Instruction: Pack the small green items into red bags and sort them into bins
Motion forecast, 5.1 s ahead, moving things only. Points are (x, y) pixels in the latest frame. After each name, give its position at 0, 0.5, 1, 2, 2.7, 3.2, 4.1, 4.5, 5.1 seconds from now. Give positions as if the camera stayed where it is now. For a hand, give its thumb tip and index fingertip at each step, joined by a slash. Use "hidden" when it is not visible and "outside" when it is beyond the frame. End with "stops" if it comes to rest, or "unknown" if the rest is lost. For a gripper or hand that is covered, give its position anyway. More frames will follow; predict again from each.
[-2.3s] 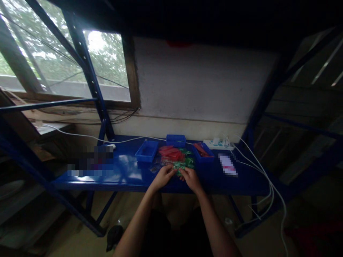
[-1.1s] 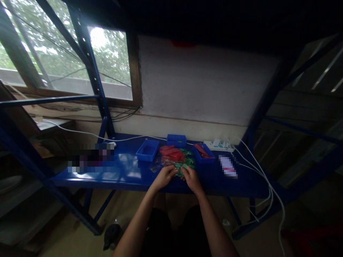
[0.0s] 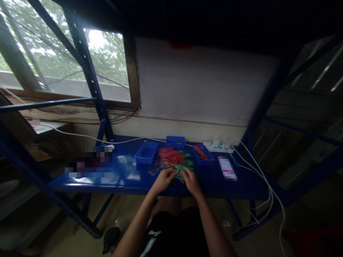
left hand: (178, 172)/(173, 178) (177, 172)/(174, 178) (177, 171)/(172, 178) (176, 169)/(175, 167) (177, 169)/(173, 173) (176, 170)/(178, 171) (177, 171)/(175, 172) (177, 171)/(174, 173) (178, 173)/(177, 176)

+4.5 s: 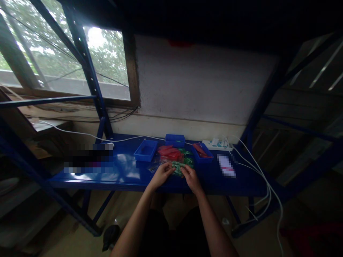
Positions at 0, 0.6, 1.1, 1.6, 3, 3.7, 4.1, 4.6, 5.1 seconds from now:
small green packet: (177, 168) (178, 168) (179, 168) (176, 166) (179, 164) (177, 164) (181, 139) (178, 141) (178, 141)
right hand: (180, 167)/(179, 170) (180, 167)/(179, 169) (180, 169)/(182, 172) (180, 168)/(179, 172) (179, 169)/(178, 165) (178, 165)/(177, 165) (181, 140)/(180, 138) (183, 150)/(180, 150) (184, 146)/(182, 147)

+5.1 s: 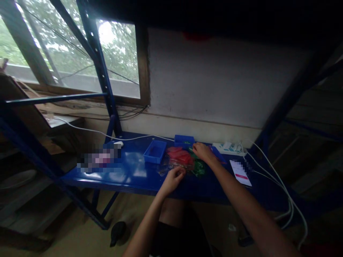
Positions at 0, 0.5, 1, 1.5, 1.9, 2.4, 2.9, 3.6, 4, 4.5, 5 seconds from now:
small green packet: (192, 150) (190, 169) (192, 178) (190, 177) (189, 175) stops
left hand: (185, 172)/(186, 173) (185, 173)/(187, 172) (191, 179)/(187, 179) (192, 182)/(192, 178) (188, 177)/(187, 178) (186, 173)/(187, 173) (186, 175)/(183, 180) (186, 173)/(181, 181) (186, 173)/(181, 180) (185, 172)/(181, 178) (185, 173)/(182, 174)
right hand: (194, 149)/(192, 150) (194, 169)/(193, 170) (193, 177)/(189, 173) (193, 175)/(192, 173) (192, 176)/(191, 170) (190, 174)/(190, 179) (190, 175)/(189, 175) (191, 174)/(193, 179) (191, 175)/(193, 180) (191, 175)/(193, 181) (193, 175)/(189, 173)

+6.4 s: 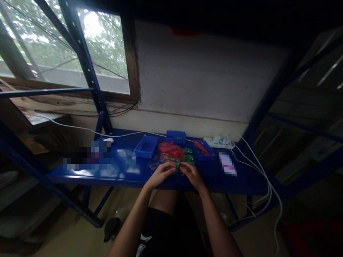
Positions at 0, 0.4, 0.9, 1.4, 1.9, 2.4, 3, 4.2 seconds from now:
small green packet: (178, 164) (179, 166) (179, 166) (178, 164) (177, 167) (184, 134) (179, 137) (179, 137)
small green packet: hidden hidden hidden hidden hidden hidden (185, 150) (176, 165)
left hand: (177, 169)/(178, 169) (176, 168)/(177, 163) (176, 167)/(173, 169) (175, 165)/(171, 167) (176, 166)/(173, 169) (176, 166)/(176, 168) stops
right hand: (180, 167)/(178, 164) (183, 167)/(180, 166) (181, 167)/(181, 168) (184, 165)/(181, 165) (181, 169)/(181, 167) (187, 139)/(184, 134) (187, 152)/(183, 150) (177, 167)/(176, 161)

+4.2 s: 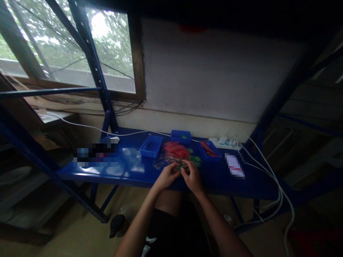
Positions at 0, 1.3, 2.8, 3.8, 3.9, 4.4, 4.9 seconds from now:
right hand: (183, 167)/(181, 161) (182, 172)/(182, 169) (187, 167)/(189, 171) (186, 168)/(188, 171) (186, 168)/(187, 171) (186, 166)/(184, 167) (185, 170)/(183, 167)

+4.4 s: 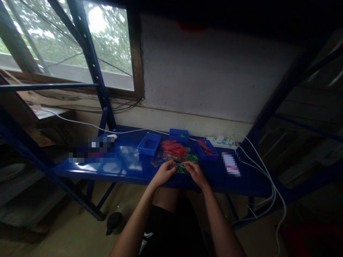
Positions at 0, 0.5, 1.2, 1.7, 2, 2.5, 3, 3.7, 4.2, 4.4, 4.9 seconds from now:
right hand: (184, 164)/(181, 164) (182, 167)/(180, 165) (181, 171)/(179, 165) (181, 171)/(179, 165) (183, 170)/(180, 165) (185, 170)/(181, 164) (181, 166)/(185, 167) (181, 169)/(178, 167) (182, 166)/(184, 169) (183, 166)/(187, 170) (188, 165)/(183, 161)

